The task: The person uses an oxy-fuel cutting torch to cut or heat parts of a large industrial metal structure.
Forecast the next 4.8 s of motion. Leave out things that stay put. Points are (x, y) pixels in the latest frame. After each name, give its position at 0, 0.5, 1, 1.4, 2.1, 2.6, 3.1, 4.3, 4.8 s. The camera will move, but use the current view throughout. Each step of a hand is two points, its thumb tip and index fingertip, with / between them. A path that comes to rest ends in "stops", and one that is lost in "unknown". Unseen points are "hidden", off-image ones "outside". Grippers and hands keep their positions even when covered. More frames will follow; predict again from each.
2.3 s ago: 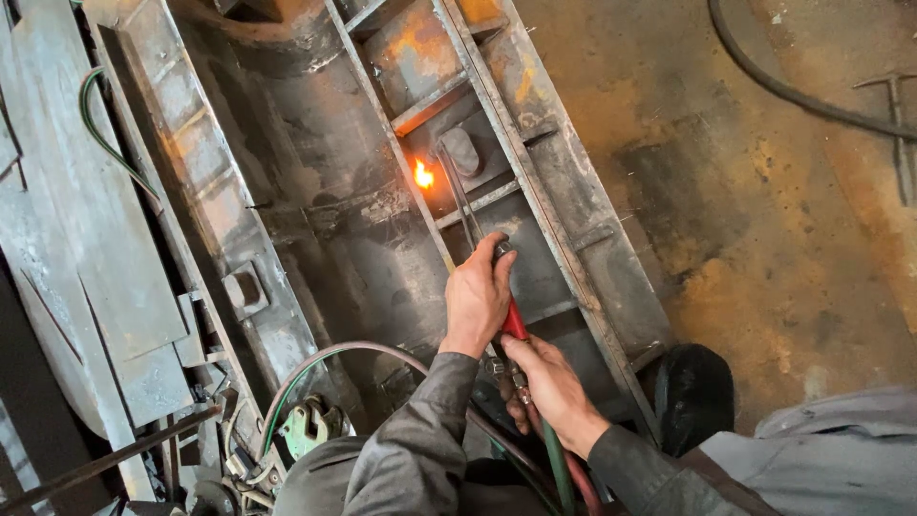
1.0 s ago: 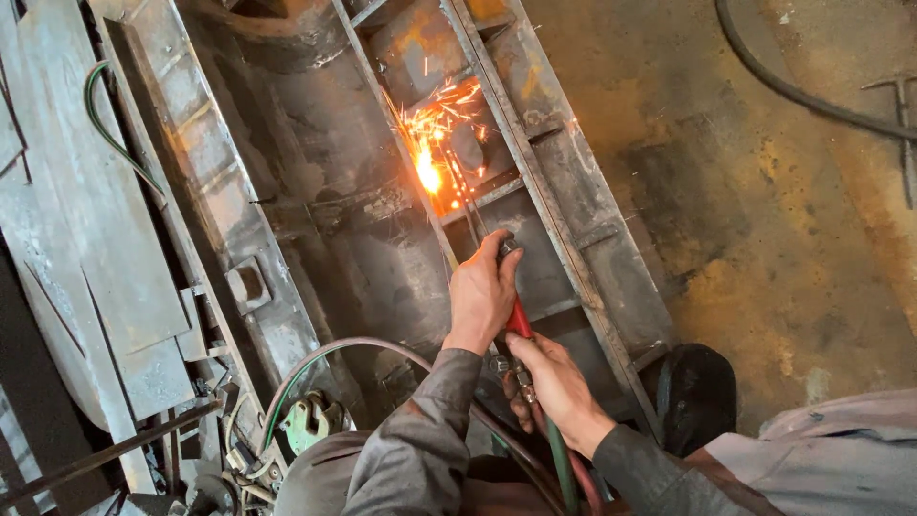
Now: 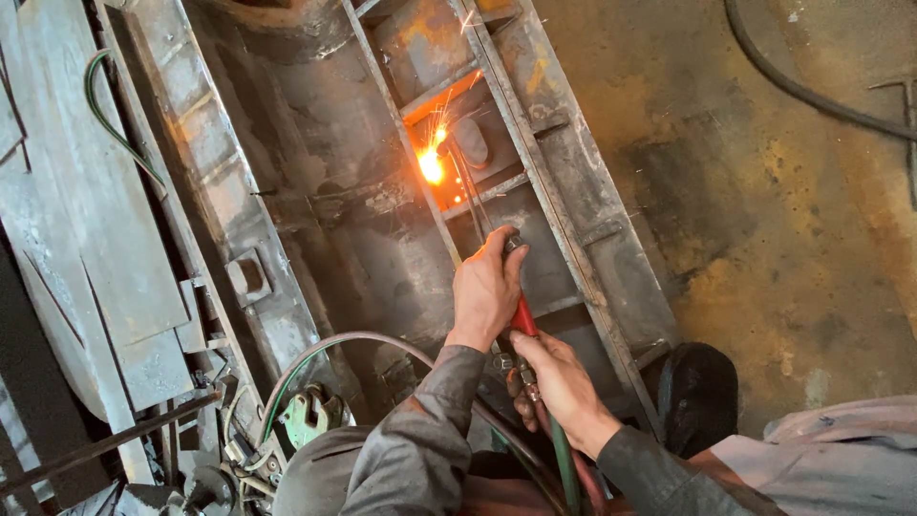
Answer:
oxy-fuel cutting torch with red handle: (494, 258) (494, 259) (493, 259) (494, 259) (495, 259) (495, 259) (498, 261) (523, 180) (523, 137)
left hand: (523, 249)/(510, 228) (524, 248)/(509, 228) (523, 250)/(510, 230) (522, 249)/(510, 230) (524, 249)/(510, 231) (523, 249)/(511, 231) (525, 250)/(513, 232) (589, 229)/(563, 192) (561, 194)/(553, 162)

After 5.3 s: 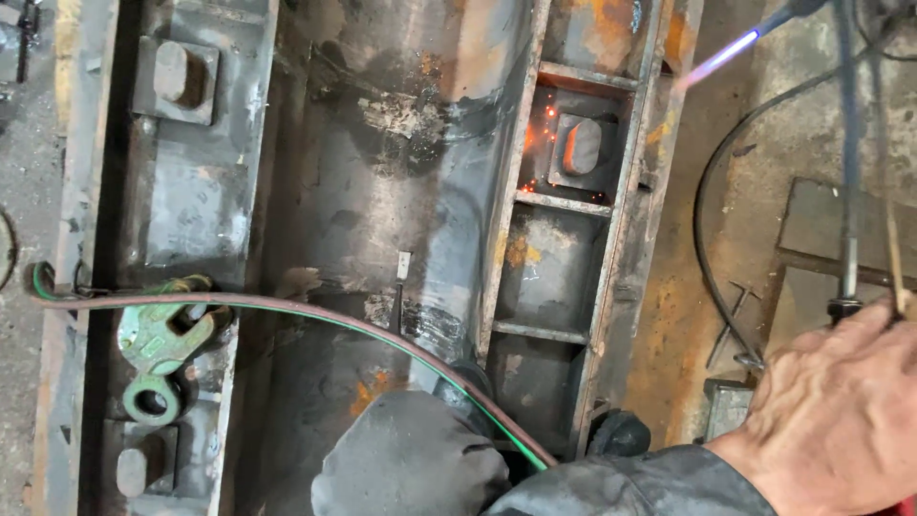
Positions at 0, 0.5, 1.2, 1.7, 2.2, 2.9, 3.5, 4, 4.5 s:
oxy-fuel cutting torch with red handle: (870, 301) (861, 289) (911, 329) outside (823, 329) (822, 323) (856, 320) (897, 324) (823, 315)
left hand: (912, 414)/(912, 360) outside outside outside outside (894, 326)/(888, 319) (893, 311)/(868, 294) (900, 325)/(865, 296) outside/(896, 311)
right hand: outside/(915, 464) outside outside outside outside outside/(914, 307) outside outside unknown

